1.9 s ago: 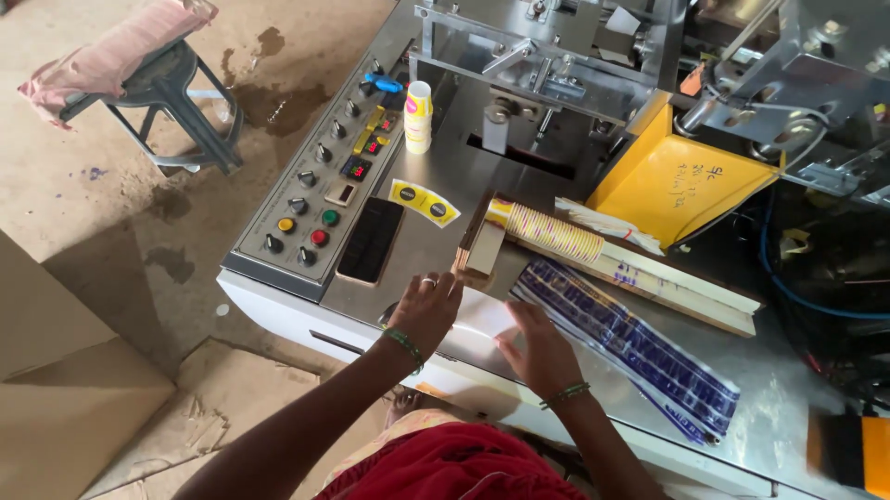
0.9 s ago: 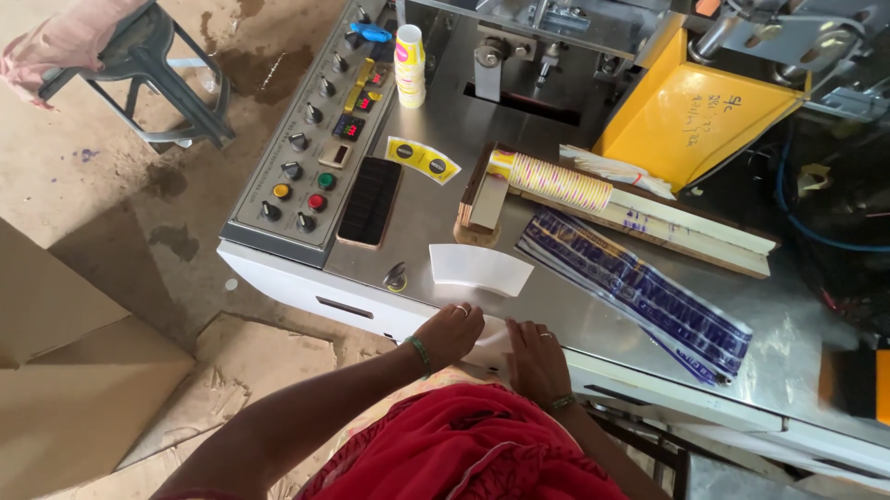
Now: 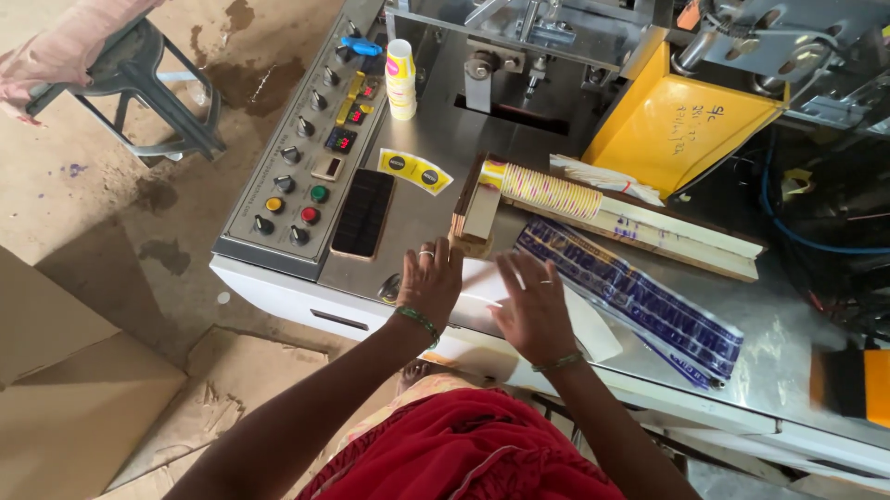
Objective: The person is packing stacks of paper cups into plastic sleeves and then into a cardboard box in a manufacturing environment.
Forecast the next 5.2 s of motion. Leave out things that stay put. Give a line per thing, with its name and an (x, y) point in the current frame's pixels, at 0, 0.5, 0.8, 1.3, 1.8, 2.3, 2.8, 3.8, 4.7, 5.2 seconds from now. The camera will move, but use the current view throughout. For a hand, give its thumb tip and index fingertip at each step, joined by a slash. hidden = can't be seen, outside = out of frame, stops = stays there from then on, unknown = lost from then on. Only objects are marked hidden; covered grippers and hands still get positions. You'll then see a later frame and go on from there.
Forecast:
white paper cup blank: (481, 285) (493, 345) (505, 361) (561, 299) hidden hidden hidden hidden hidden hidden
white paper cup blank: hidden hidden hidden hidden (488, 334) (497, 360) (572, 307) hidden hidden hidden
left hand: (441, 279)/(448, 249) (467, 341)/(471, 324) (480, 361)/(481, 348) (442, 278)/(445, 254) (462, 341)/(466, 309) (472, 358)/(470, 348) (445, 280)/(446, 261) (473, 358)/(476, 346) (463, 352)/(465, 311) (465, 349)/(465, 340)
right hand: (489, 307)/(503, 257) (503, 367)/(508, 326) (525, 384)/(523, 358) (541, 311)/(560, 276) (506, 356)/(512, 311) (515, 377)/(512, 350) (570, 340)/(594, 310) (517, 376)/(517, 344) (507, 358)/(514, 316) (509, 372)/(510, 343)

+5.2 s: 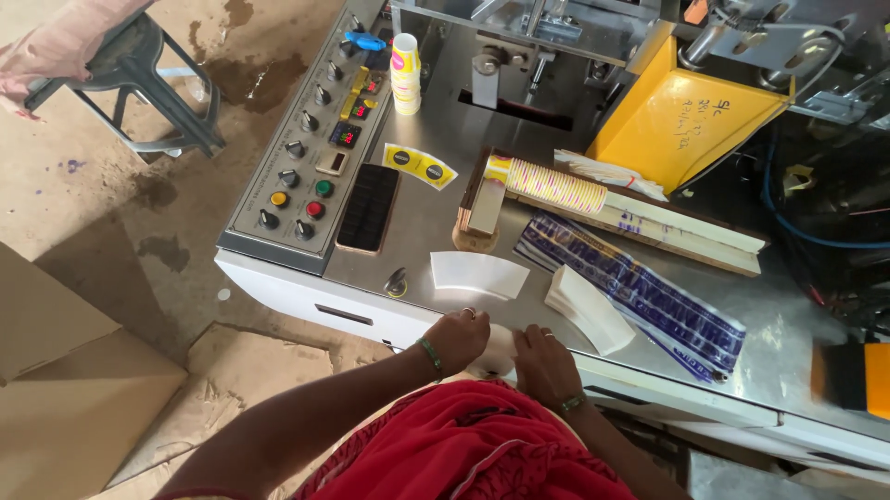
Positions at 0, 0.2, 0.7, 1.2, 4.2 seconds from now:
stack of white paper cup blanks: (591, 310) (591, 310) (591, 310) (591, 310) (835, 295)
white paper cup blank: (501, 346) (514, 341) (574, 293) hidden hidden
left hand: (471, 341)/(472, 332) (483, 351)/(493, 319) (450, 267)/(453, 250) (475, 333)/(476, 314) unknown
right hand: (516, 364)/(517, 335) (531, 364)/(537, 340) (570, 325)/(597, 289) (510, 363)/(517, 321) (708, 339)/(747, 342)

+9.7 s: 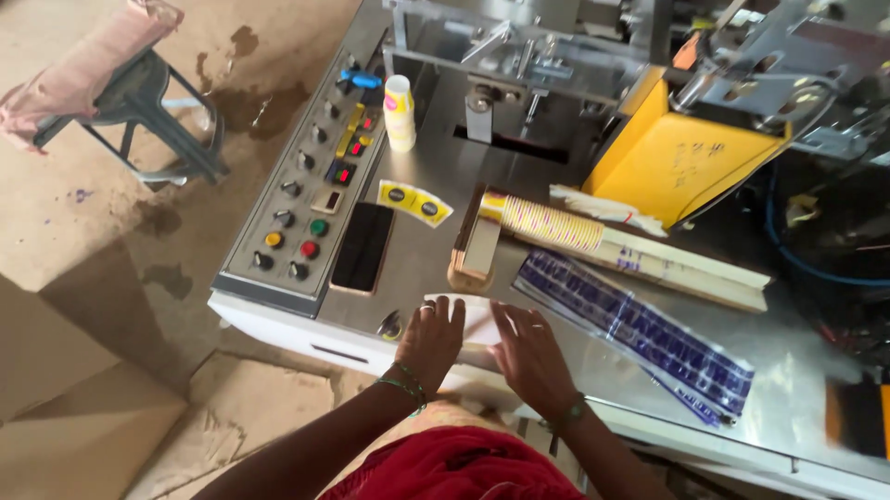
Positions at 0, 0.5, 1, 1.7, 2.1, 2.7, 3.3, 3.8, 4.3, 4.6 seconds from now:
stack of white paper cup blanks: (477, 319) (480, 385) (565, 359) stops
white paper cup blank: hidden hidden hidden hidden hidden (484, 321) (490, 384) (560, 336) hidden hidden
white paper cup blank: hidden hidden hidden hidden hidden hidden hidden hidden (478, 321) (485, 373)
left hand: (447, 330)/(453, 301) (463, 380)/(462, 369) (445, 313)/(446, 295) (467, 379)/(466, 354) (469, 389)/(475, 377) (446, 313)/(450, 293) (464, 381)/(469, 369) (447, 310)/(449, 301) (456, 332)/(454, 299) (461, 381)/(461, 348)
right hand: (491, 352)/(498, 304) (498, 396)/(501, 358) (567, 388)/(584, 359) (514, 404)/(513, 358) (524, 408)/(523, 387) (504, 353)/(521, 310) (508, 406)/(508, 371) (558, 370)/(586, 339) (492, 346)/(504, 300) (504, 397)/(508, 351)

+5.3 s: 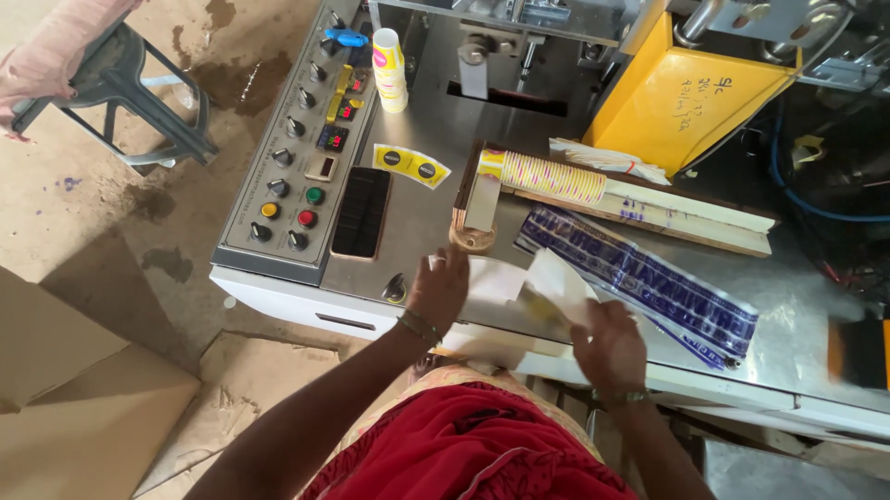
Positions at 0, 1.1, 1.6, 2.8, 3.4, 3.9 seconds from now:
stack of white paper cup blanks: (565, 283) (565, 283) (565, 283) (565, 283) (565, 283) (620, 306)
white paper cup blank: hidden (500, 344) (562, 282) hidden hidden hidden
left hand: (458, 278)/(461, 253) (475, 338)/(475, 332) (449, 267)/(450, 252) (450, 266)/(451, 252) (481, 341)/(481, 317) (550, 293)/(577, 269)
right hand: (571, 327)/(580, 306) (519, 353)/(516, 328) (565, 313)/(594, 280) (572, 315)/(596, 287) (519, 357)/(520, 315) (574, 327)/(597, 288)

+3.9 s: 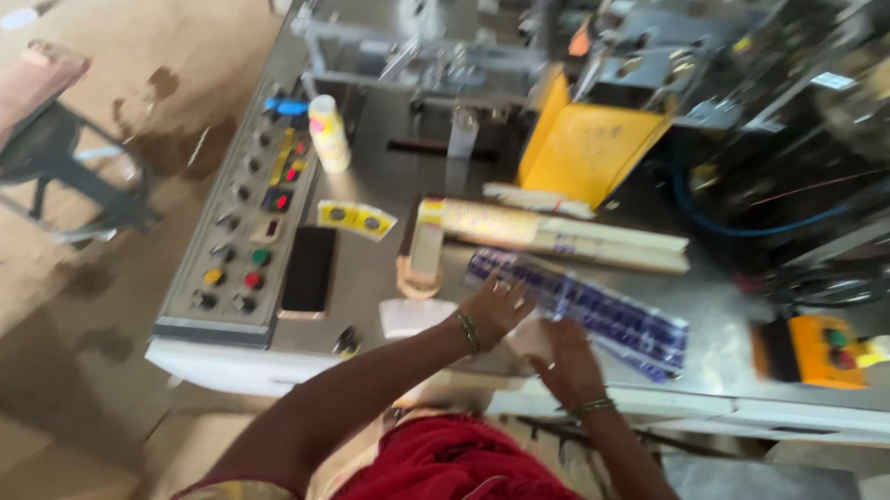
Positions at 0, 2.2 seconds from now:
stack of white paper cup blanks: (530, 335) (683, 303)
left hand: (502, 328)/(524, 302) (625, 314)/(619, 262)
right hand: (528, 358)/(544, 318) (658, 318)/(742, 302)

